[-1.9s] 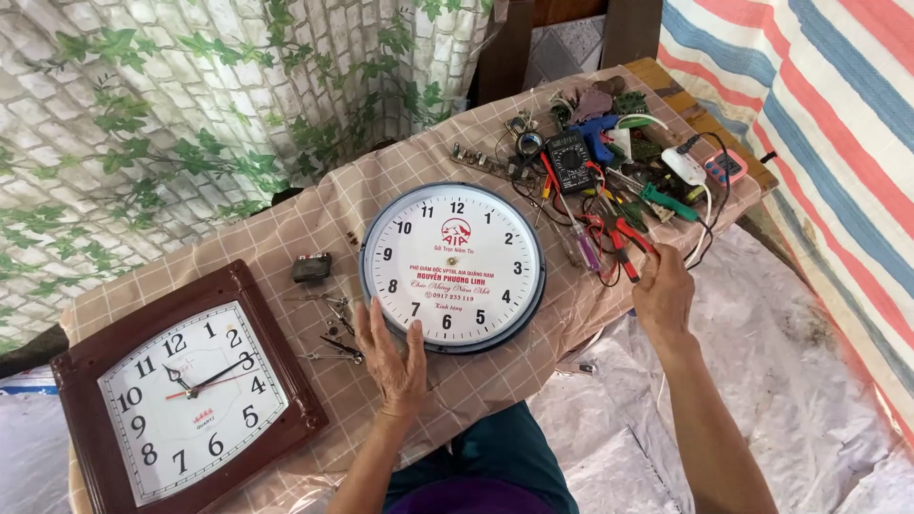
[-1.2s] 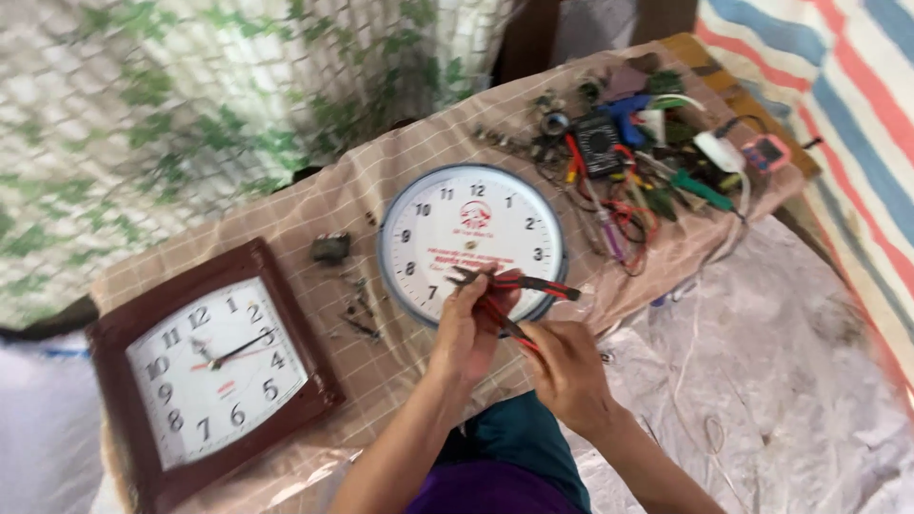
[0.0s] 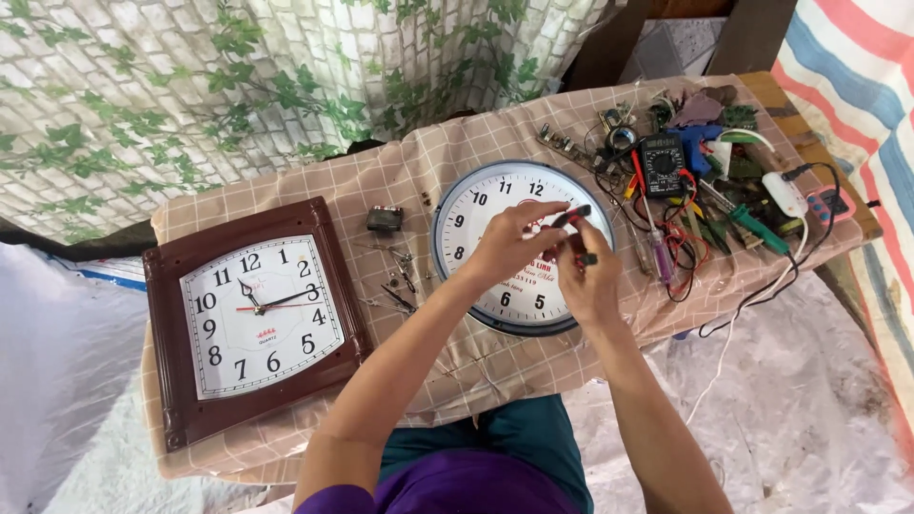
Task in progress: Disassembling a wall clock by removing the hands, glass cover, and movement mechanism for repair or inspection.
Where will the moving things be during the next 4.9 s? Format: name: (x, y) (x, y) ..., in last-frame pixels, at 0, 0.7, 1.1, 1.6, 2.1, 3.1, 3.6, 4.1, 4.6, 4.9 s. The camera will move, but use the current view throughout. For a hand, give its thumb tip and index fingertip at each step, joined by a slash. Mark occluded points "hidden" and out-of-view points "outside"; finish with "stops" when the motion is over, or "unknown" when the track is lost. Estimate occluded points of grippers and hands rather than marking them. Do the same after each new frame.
red and black pliers: (567, 233) (554, 218) (543, 215) (545, 214) (539, 207) (543, 198) (547, 195) (559, 210) (545, 217) (559, 214)
left hand: (568, 236)/(572, 204) (558, 206)/(559, 193) (541, 197)/(541, 181) (543, 198)/(545, 184) (539, 197)/(538, 180) (567, 236)/(560, 164) (569, 216)/(566, 153) (576, 192)/(583, 179) (576, 205)/(586, 195) (576, 202)/(569, 193)
right hand: (567, 243)/(568, 225) (545, 231)/(551, 203) (545, 231)/(545, 200) (536, 228)/(544, 201) (530, 215)/(527, 193) (519, 247)/(532, 187) (507, 236)/(535, 201) (525, 220)/(548, 208) (514, 234)/(520, 220) (507, 222)/(514, 209)

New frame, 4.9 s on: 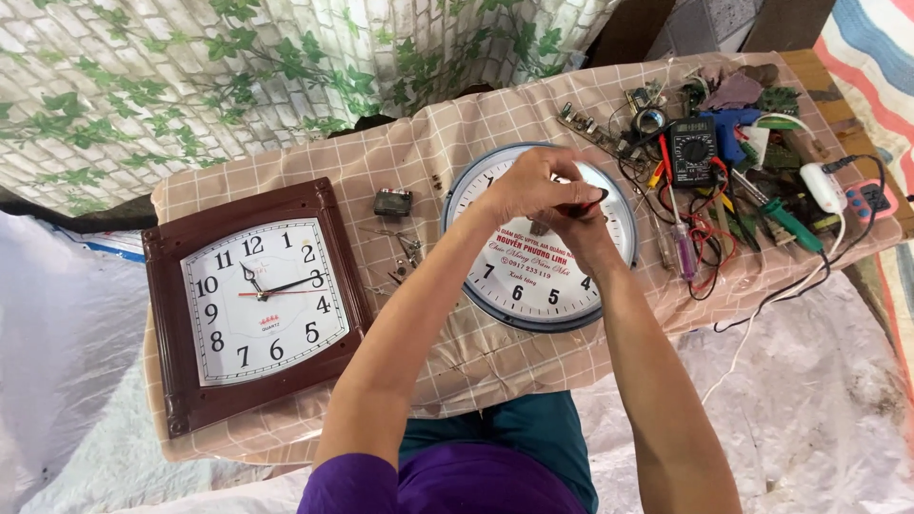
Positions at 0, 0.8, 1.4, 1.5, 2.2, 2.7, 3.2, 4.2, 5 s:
red and black pliers: (578, 206) (582, 194) (586, 190) (579, 197) (588, 202) (595, 205) (583, 183) (587, 178) (582, 204)
left hand: (599, 195)/(591, 184) (603, 196)/(570, 177) (575, 199)/(592, 133) (579, 201)/(598, 118) (606, 173)/(594, 141) (601, 214)/(580, 137) (611, 185)/(561, 158) (613, 196)/(619, 136) (588, 218)/(579, 135)
right hand: (521, 212)/(529, 198) (528, 214)/(549, 186) (535, 205)/(582, 155) (533, 220)/(583, 157) (550, 219)/(557, 192) (562, 218)/(558, 195) (558, 216)/(561, 183) (552, 215)/(573, 164) (552, 222)/(553, 203)

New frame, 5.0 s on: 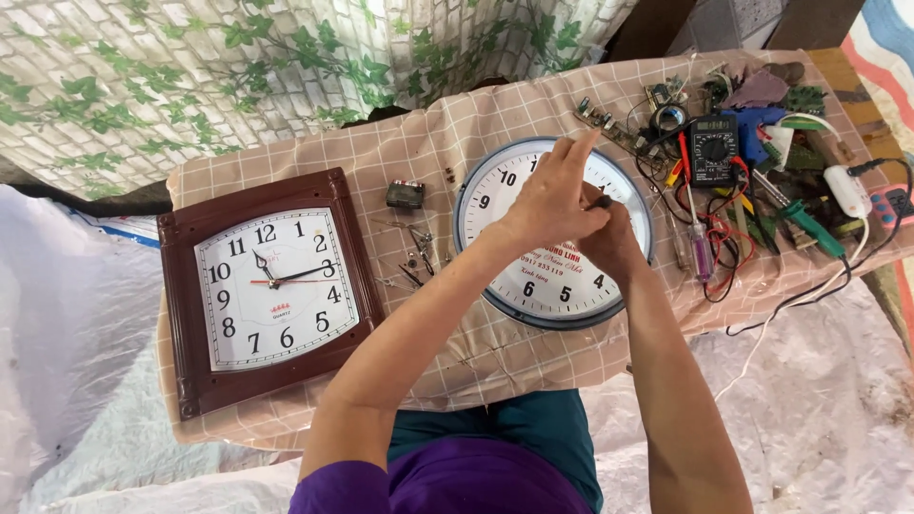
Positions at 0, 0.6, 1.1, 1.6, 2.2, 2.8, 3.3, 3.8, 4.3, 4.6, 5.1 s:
red and black pliers: (597, 201) (600, 190) (573, 200) (575, 193) (590, 175) (586, 181) (587, 166) (562, 170) (571, 186) (567, 194) (491, 190)
left hand: (604, 216)/(598, 130) (606, 203)/(568, 146) (569, 192)/(588, 156) (585, 206)/(607, 145) (564, 192)/(602, 141) (598, 185)/(622, 149) (603, 163)/(601, 146) (596, 193)/(564, 136) (604, 187)/(549, 146) (581, 177)/(559, 143) (449, 184)/(441, 177)
right hand: (566, 218)/(567, 200) (576, 198)/(590, 192) (585, 196)/(590, 185) (579, 196)/(578, 181) (580, 190)/(580, 175) (581, 193)/(579, 183) (558, 220)/(569, 190) (553, 221)/(555, 190) (562, 213)/(562, 202) (569, 205)/(566, 197) (558, 232)/(559, 224)

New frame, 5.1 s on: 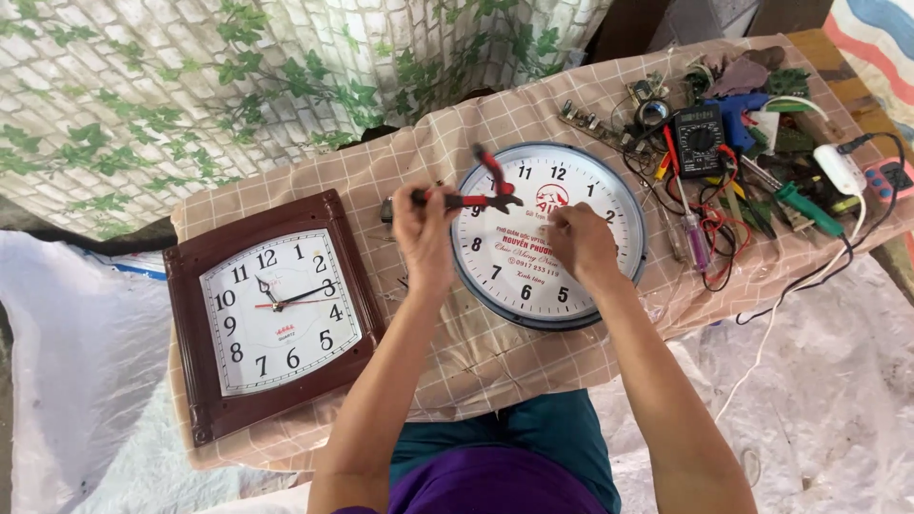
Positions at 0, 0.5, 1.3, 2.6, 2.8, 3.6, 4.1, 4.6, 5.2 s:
red and black pliers: (476, 196) (424, 255) (429, 295) (470, 331) (472, 330) (469, 331) (470, 337) (464, 336) (474, 333)
small metal nut: hidden hidden (541, 228) (537, 228) (535, 225) (529, 212) hidden hidden hidden
left hand: (434, 193)/(426, 187) (391, 257)/(380, 253) (407, 288)/(400, 278) (444, 313)/(440, 302) (445, 313)/(442, 303) (444, 312)/(441, 300) (449, 319)/(445, 304) (446, 316)/(443, 307) (454, 315)/(451, 302)
right hand: (549, 231)/(549, 223) (541, 229)/(538, 233) (538, 231)/(528, 232) (540, 230)/(529, 229) (541, 229)/(534, 228) (533, 226)/(528, 217) (428, 276)/(420, 275) (420, 271)/(410, 268) (551, 239)/(541, 227)

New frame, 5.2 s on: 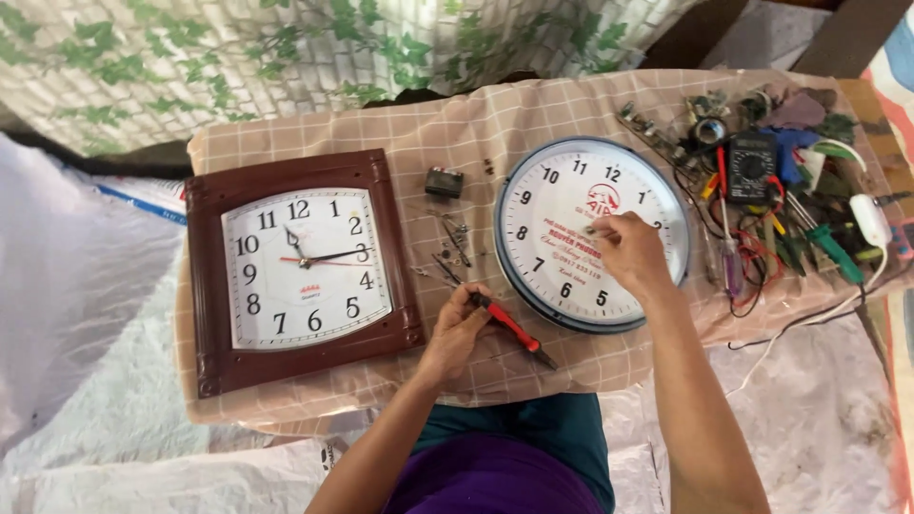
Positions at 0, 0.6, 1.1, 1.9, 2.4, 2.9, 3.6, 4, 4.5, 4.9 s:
red and black pliers: (511, 326) (524, 321) (525, 318) (523, 322) (517, 323) (519, 320) (495, 287) (502, 278) (569, 277) (569, 277)
left hand: (494, 304)/(492, 290) (491, 302)/(491, 292) (492, 300)/(490, 291) (492, 300)/(490, 293) (493, 301)/(491, 293) (490, 300)/(487, 294) (443, 260)/(443, 243) (446, 248)/(436, 227) (433, 235)/(425, 228) (456, 244)/(440, 238)
right hand: (598, 243)/(589, 229) (597, 234)/(593, 229) (600, 238)/(592, 232) (588, 232)/(584, 234) (587, 237)/(582, 229) (602, 235)/(602, 228) (560, 341)/(561, 328) (649, 316)/(659, 307) (645, 317)/(673, 302) (663, 324)/(679, 306)

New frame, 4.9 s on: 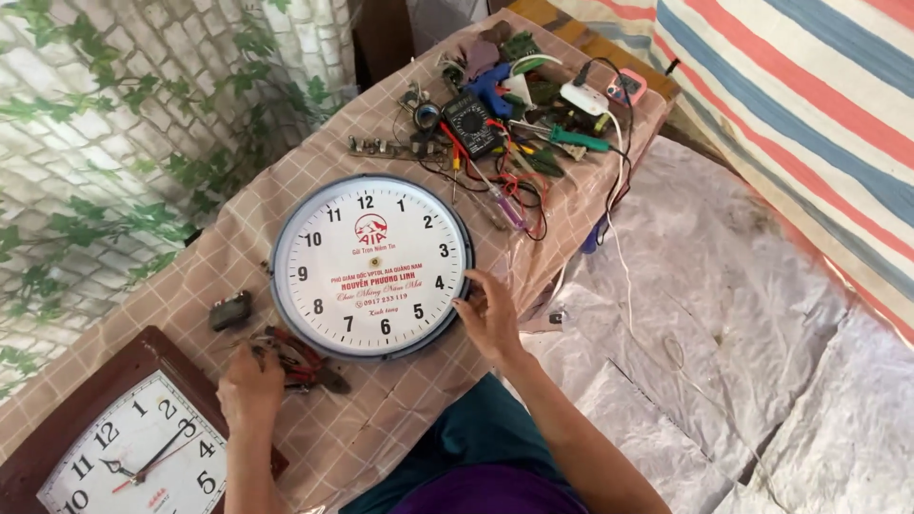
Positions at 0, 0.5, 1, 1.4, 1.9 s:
left hand: (269, 355)/(258, 357) (290, 301)/(270, 279) (362, 259)/(354, 253) (383, 259)/(377, 257) (378, 259)/(377, 258)
right hand: (455, 301)/(465, 275) (447, 306)/(478, 260) (439, 317)/(477, 270) stops

